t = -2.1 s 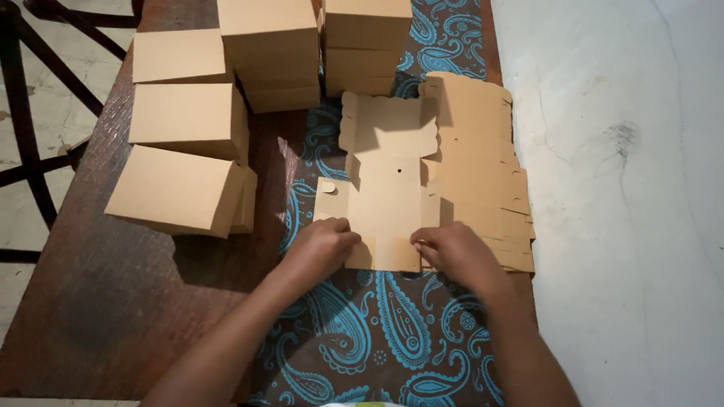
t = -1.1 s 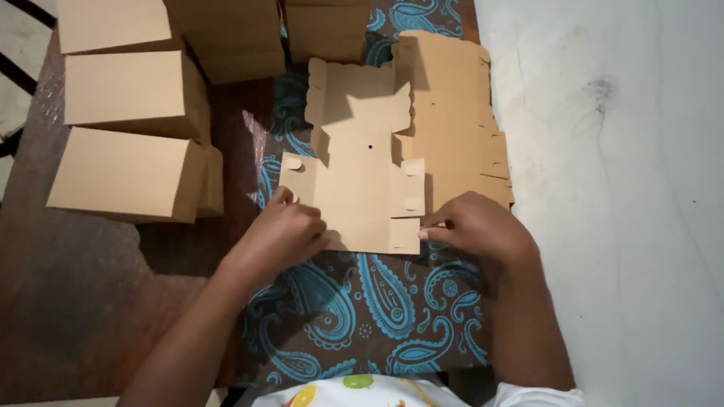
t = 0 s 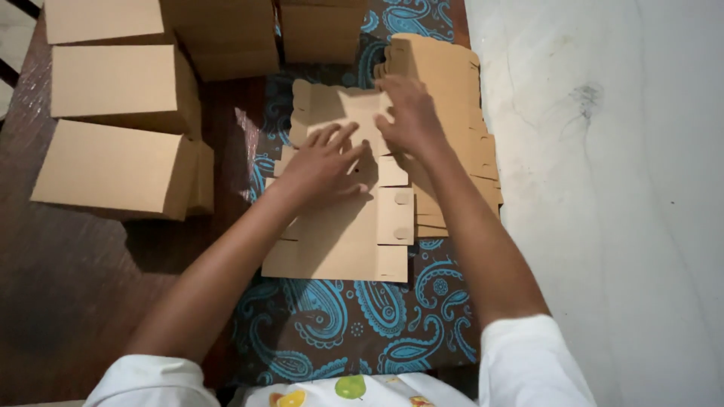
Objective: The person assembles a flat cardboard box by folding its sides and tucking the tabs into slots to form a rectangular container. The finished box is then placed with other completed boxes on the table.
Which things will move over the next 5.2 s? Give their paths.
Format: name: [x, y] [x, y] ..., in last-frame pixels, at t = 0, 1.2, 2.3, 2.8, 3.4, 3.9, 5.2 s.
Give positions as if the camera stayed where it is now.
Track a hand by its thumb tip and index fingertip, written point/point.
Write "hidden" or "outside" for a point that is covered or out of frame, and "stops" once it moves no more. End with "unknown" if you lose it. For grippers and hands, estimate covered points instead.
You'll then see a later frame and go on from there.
left hand: [363, 193]/[366, 149] [381, 144]/[379, 101] [373, 145]/[379, 129] [377, 147]/[380, 103] [378, 140]/[380, 118] [383, 141]/[385, 123] [386, 147]/[388, 126]
right hand: [378, 120]/[377, 85] [407, 118]/[410, 93] [388, 117]/[398, 92] [394, 121]/[383, 96] [401, 120]/[400, 96] [402, 119]/[407, 102] [398, 116]/[399, 110]

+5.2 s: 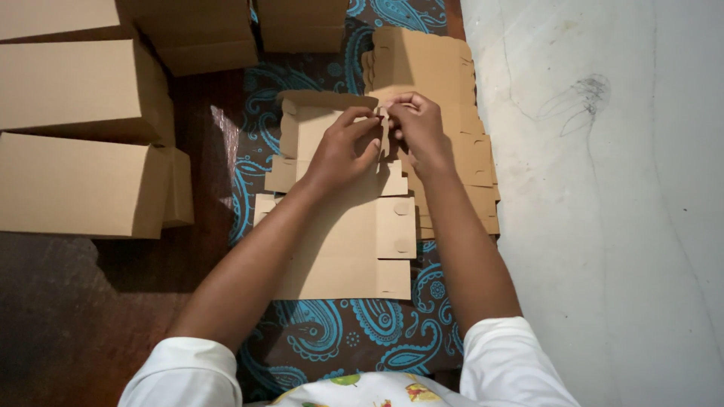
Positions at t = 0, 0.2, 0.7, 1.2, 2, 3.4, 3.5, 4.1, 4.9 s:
left hand: [377, 145]/[379, 122] [377, 144]/[379, 124] [376, 140]/[378, 124] [361, 128]/[372, 119] [365, 134]/[373, 119] [373, 142]/[374, 106] [371, 139]/[372, 105] [288, 114]/[272, 106] [291, 96]/[286, 92]
right hand: [389, 110]/[389, 103] [388, 113]/[392, 97] [388, 112]/[396, 101] [385, 112]/[396, 103] [385, 113]/[394, 106] [385, 111]/[391, 105] [381, 109]/[385, 106] [378, 116]/[383, 92] [307, 182]/[298, 148]

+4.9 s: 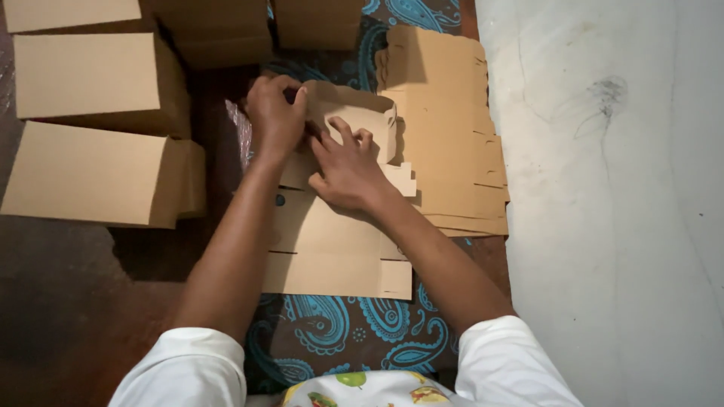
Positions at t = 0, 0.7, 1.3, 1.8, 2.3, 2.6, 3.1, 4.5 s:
left hand: [304, 92]/[299, 89] [313, 100]/[315, 100] [303, 102]/[306, 95] [309, 100]/[306, 91] [313, 101]/[308, 95] [311, 103]/[306, 95] [313, 99]/[308, 87] [306, 101]/[301, 94]
right hand: [317, 178]/[309, 144] [324, 161]/[317, 111] [325, 160]/[313, 115] [324, 158]/[317, 119] [326, 158]/[321, 117] [326, 158]/[320, 122] [330, 158]/[321, 115] [323, 158]/[319, 115]

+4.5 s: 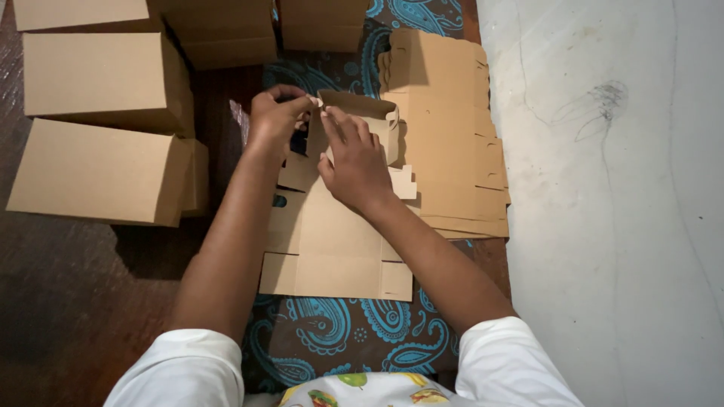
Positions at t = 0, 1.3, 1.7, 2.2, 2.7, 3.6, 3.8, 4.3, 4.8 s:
left hand: [310, 102]/[304, 96] [320, 105]/[316, 98] [324, 105]/[317, 99] [315, 99]/[313, 99] [308, 104]/[311, 101] [313, 109]/[315, 104] [316, 109]/[317, 105] [322, 110]/[313, 102] [377, 176]/[374, 163]
right hand: [326, 159]/[323, 116] [326, 156]/[325, 124] [326, 159]/[326, 122] [322, 167]/[314, 135] [330, 146]/[330, 105] [333, 162]/[324, 106] [328, 166]/[327, 105] [324, 167]/[319, 124] [393, 131]/[404, 114]

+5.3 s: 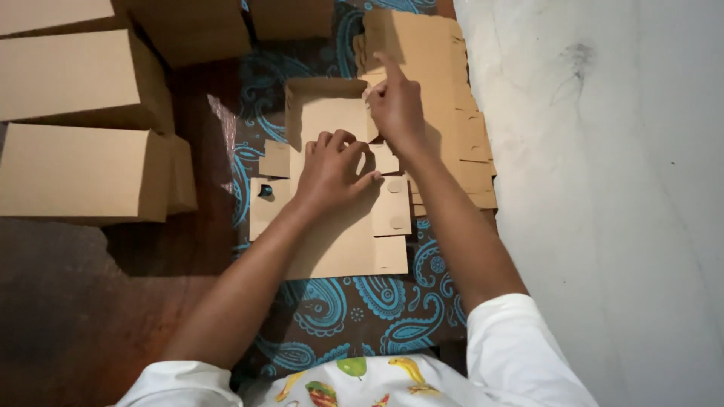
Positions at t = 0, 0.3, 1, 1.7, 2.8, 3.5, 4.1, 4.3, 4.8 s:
left hand: [377, 177]/[367, 163] [382, 177]/[367, 165] [372, 154]/[380, 136] [373, 201]/[382, 175] [375, 213]/[384, 184] [380, 218]/[383, 196] stops
right hand: [373, 94]/[375, 57] [388, 157]/[385, 133] [385, 190]/[384, 177] [384, 204]/[394, 190] [383, 184]/[391, 167] [378, 184]/[387, 169] [393, 183]/[399, 164] [395, 186]/[401, 164] [385, 185]/[390, 165]

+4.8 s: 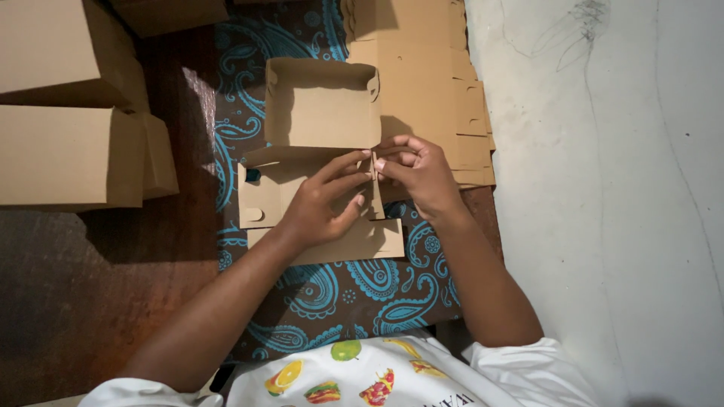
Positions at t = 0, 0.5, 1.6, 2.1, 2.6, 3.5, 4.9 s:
brown cardboard fold-up box: [320, 163] [320, 164] [334, 144] [331, 139] [330, 141] [329, 142] [335, 141]
left hand: [364, 199]/[370, 179] [365, 199]/[373, 179] [271, 141]/[269, 135] [290, 149]/[282, 141] [249, 131]/[243, 127] [276, 139]/[270, 122] [285, 145]/[277, 124]
right hand: [373, 163]/[379, 141] [368, 165]/[374, 154] [286, 214]/[282, 177] [304, 182]/[304, 161] [300, 180]/[293, 139] [296, 186]/[279, 153] [304, 186]/[283, 156]

